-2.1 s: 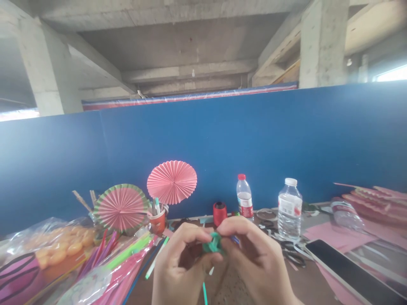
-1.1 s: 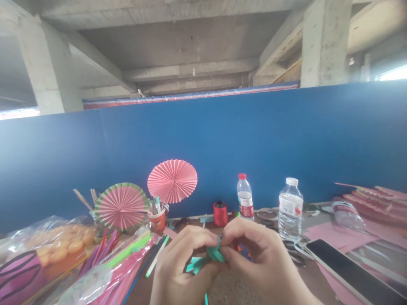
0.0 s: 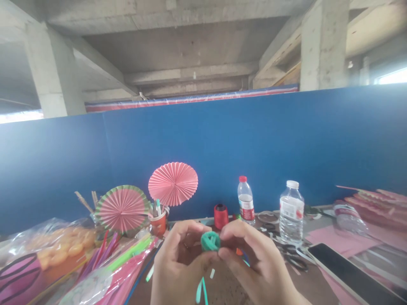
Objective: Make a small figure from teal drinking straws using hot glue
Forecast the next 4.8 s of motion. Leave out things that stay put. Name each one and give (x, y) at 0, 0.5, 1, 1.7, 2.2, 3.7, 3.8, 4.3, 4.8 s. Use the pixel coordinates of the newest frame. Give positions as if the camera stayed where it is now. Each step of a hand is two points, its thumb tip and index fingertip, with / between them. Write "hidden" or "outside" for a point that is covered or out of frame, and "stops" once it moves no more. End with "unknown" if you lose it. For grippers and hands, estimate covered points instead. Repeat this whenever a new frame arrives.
teal knotted straw figure: (211, 242) (214, 236) (212, 236) (212, 245) (211, 239) (212, 253) (212, 254) (214, 252) (216, 258)
left hand: (216, 249)/(204, 233) (211, 241)/(210, 233) (212, 237)/(203, 231) (209, 236)/(208, 236) (213, 232)/(217, 227) (210, 228)/(215, 245) (209, 228)/(210, 245) (221, 258)/(214, 244) (226, 274)/(215, 249)
right hand: (226, 246)/(221, 241) (233, 240)/(217, 239) (232, 245)/(218, 249) (221, 247)/(215, 236) (221, 244)/(213, 238) (218, 255)/(205, 243) (220, 257)/(207, 242) (225, 255)/(227, 252) (227, 251)/(224, 257)

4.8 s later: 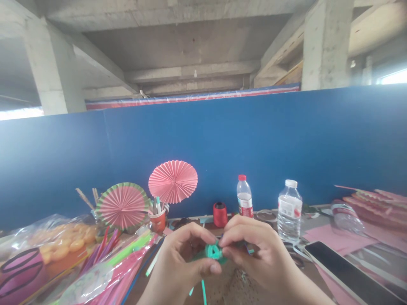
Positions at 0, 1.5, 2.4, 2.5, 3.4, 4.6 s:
teal knotted straw figure: (214, 253) (215, 259) (212, 256) (211, 255) (214, 252) (214, 230)
left hand: (223, 268)/(213, 245) (225, 271)/(213, 253) (214, 263)/(208, 247) (211, 264)/(206, 246) (211, 234)/(217, 245) (215, 235)/(211, 224)
right hand: (225, 247)/(222, 253) (226, 250)/(220, 264) (231, 259)/(227, 244) (232, 258)/(230, 249) (223, 249)/(210, 242) (227, 225)/(226, 232)

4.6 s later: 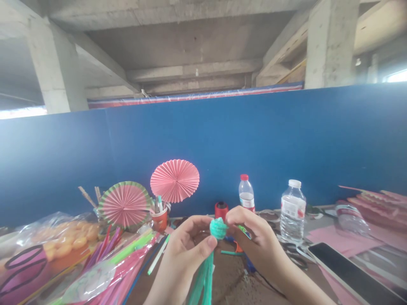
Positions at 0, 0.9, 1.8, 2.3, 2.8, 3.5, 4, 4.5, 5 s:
teal knotted straw figure: (218, 230) (212, 239) (213, 235) (211, 230) (212, 231) (213, 234) (213, 232) stops
left hand: (218, 235)/(214, 223) (209, 227)/(211, 229) (210, 223)/(214, 234) (212, 224)/(212, 222) (218, 229)/(213, 227) (218, 230)/(214, 232) (218, 227)/(214, 228) (219, 232)/(227, 244) (214, 230)/(216, 254)
right hand: (231, 225)/(229, 232) (228, 231)/(225, 232) (222, 234)/(217, 233) (222, 230)/(216, 230) (226, 232)/(217, 237) (228, 239)/(217, 238) (228, 236)/(217, 238) (228, 230)/(219, 233) (226, 236)/(220, 238)

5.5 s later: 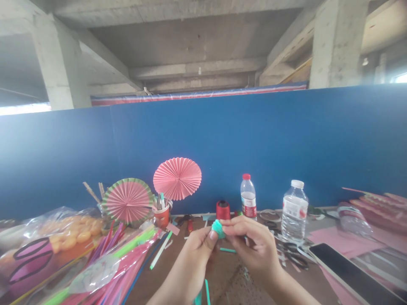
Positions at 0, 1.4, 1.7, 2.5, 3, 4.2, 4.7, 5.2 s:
teal knotted straw figure: (218, 229) (220, 242) (222, 242) (220, 231) (224, 236) (220, 239) stops
left hand: (216, 228)/(218, 250) (218, 242)/(229, 246) (217, 238)/(232, 245) (226, 238)/(233, 236) (224, 238)/(220, 255) (213, 238)/(219, 224) (212, 239)/(222, 227) (217, 246)/(226, 227)
right hand: (229, 233)/(224, 237) (238, 240)/(223, 240) (233, 249)/(223, 246) (231, 232)/(223, 239) (232, 238)/(225, 246) (232, 236)/(221, 236) (229, 242)/(221, 248) (229, 244)/(223, 250)

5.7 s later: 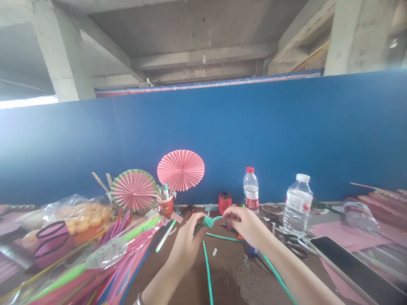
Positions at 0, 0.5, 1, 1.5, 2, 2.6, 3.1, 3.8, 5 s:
teal knotted straw figure: (209, 222) (200, 244) (202, 242) (192, 231) (175, 218) (192, 224) (208, 245) (216, 257) (216, 257)
left hand: (207, 225)/(208, 218) (197, 240)/(196, 245) (200, 240)/(197, 246) (190, 238)/(191, 244) (180, 241)/(178, 223) (185, 246)/(188, 237) (204, 262)/(210, 256) (216, 261)/(213, 256) (213, 271)/(215, 259)
right hand: (231, 222)/(224, 221) (232, 258)/(222, 268) (230, 232)/(221, 238) (221, 234)/(208, 222) (209, 252)/(204, 248) (214, 252)/(210, 236) (215, 251)/(208, 247) (222, 262)/(221, 273) (220, 254)/(221, 259)

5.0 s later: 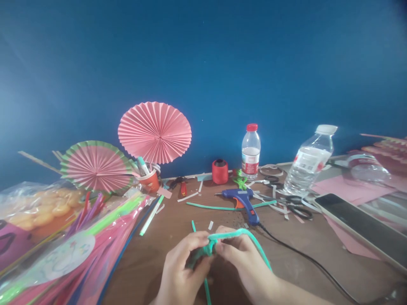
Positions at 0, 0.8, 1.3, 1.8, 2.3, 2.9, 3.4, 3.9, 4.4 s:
teal knotted straw figure: (210, 246) (209, 247) (208, 244) (208, 240) (209, 235) (212, 238) stops
left hand: (207, 257)/(209, 246) (208, 254)/(208, 246) (207, 252)/(206, 241) (206, 245)/(203, 236) (207, 242)/(205, 239) (210, 244)/(213, 240) (210, 242)/(212, 242) (210, 241)/(210, 247) (212, 240)/(208, 238)
right hand: (215, 246)/(216, 251) (217, 245)/(223, 251) (215, 239)/(218, 247) (217, 238)/(219, 242) (214, 240)/(214, 241) (217, 241)/(219, 245) (220, 243)/(218, 251) (218, 242)/(221, 251) (218, 236)/(219, 241)

